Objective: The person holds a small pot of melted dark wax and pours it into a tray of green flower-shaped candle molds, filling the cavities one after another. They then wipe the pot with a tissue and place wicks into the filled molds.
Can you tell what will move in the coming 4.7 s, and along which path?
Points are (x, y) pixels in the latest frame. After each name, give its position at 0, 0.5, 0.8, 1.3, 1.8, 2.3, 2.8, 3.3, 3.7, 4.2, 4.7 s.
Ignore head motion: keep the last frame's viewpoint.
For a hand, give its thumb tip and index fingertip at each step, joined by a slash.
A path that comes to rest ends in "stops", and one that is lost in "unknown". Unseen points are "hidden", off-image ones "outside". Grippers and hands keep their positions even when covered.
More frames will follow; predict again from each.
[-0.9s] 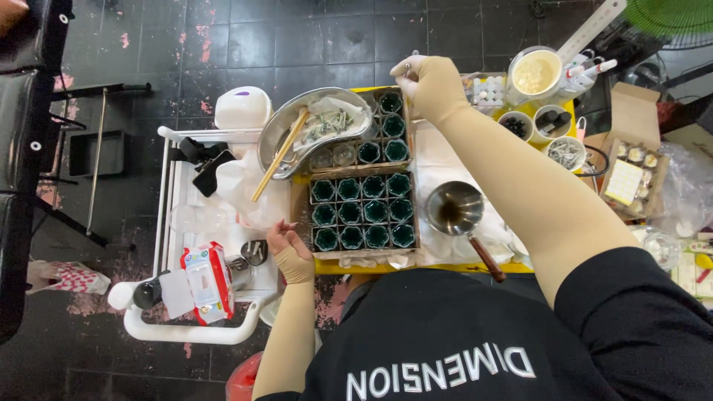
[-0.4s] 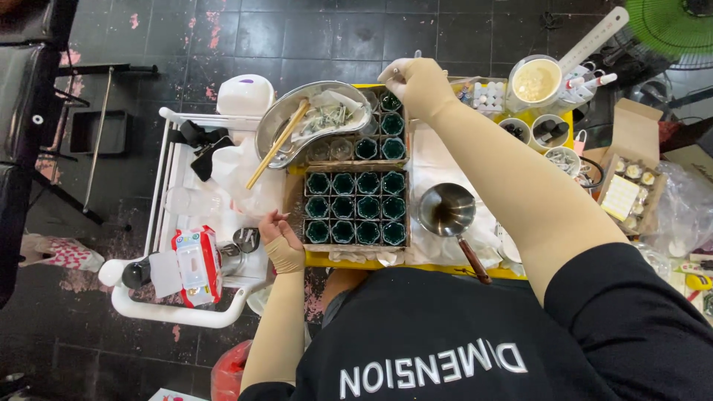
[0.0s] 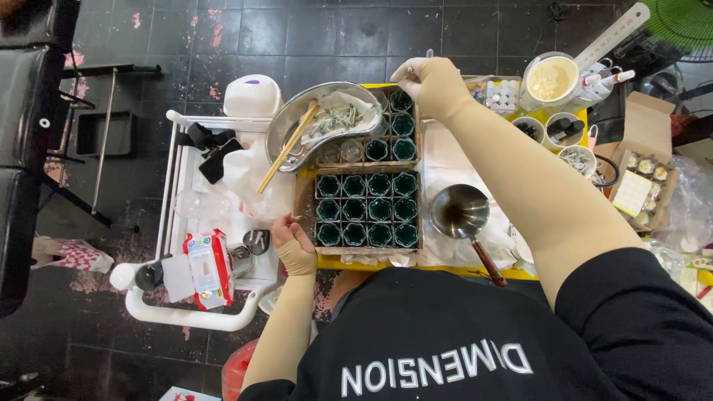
candle wick with metal tab: (408, 74) (402, 76) (400, 84) (408, 85) (410, 76) (403, 88) (416, 74) (412, 64) (411, 63) (408, 63) (409, 76)
right hand: (404, 84)/(397, 80) (395, 85)/(390, 83) (392, 92)/(388, 90) (400, 91)/(394, 88) (403, 81)/(397, 77) (396, 99)/(389, 94) (409, 80)/(403, 80) (408, 70)/(402, 67) (406, 69)/(398, 66) (399, 72)/(392, 66) (400, 85)/(395, 81)

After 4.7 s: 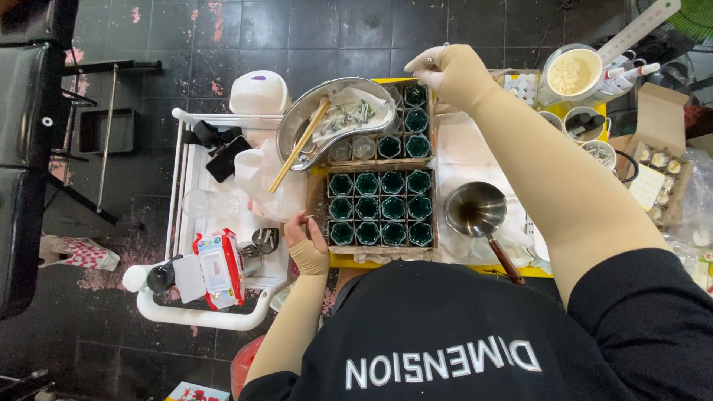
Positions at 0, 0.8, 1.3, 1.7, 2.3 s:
candle wick with metal tab: (427, 65) (427, 64) (450, 84) (445, 97) (444, 95)
right hand: (417, 74)/(412, 70) (416, 69)/(410, 68) (444, 83)/(436, 76) (436, 105)/(428, 99) (437, 98)/(430, 91)

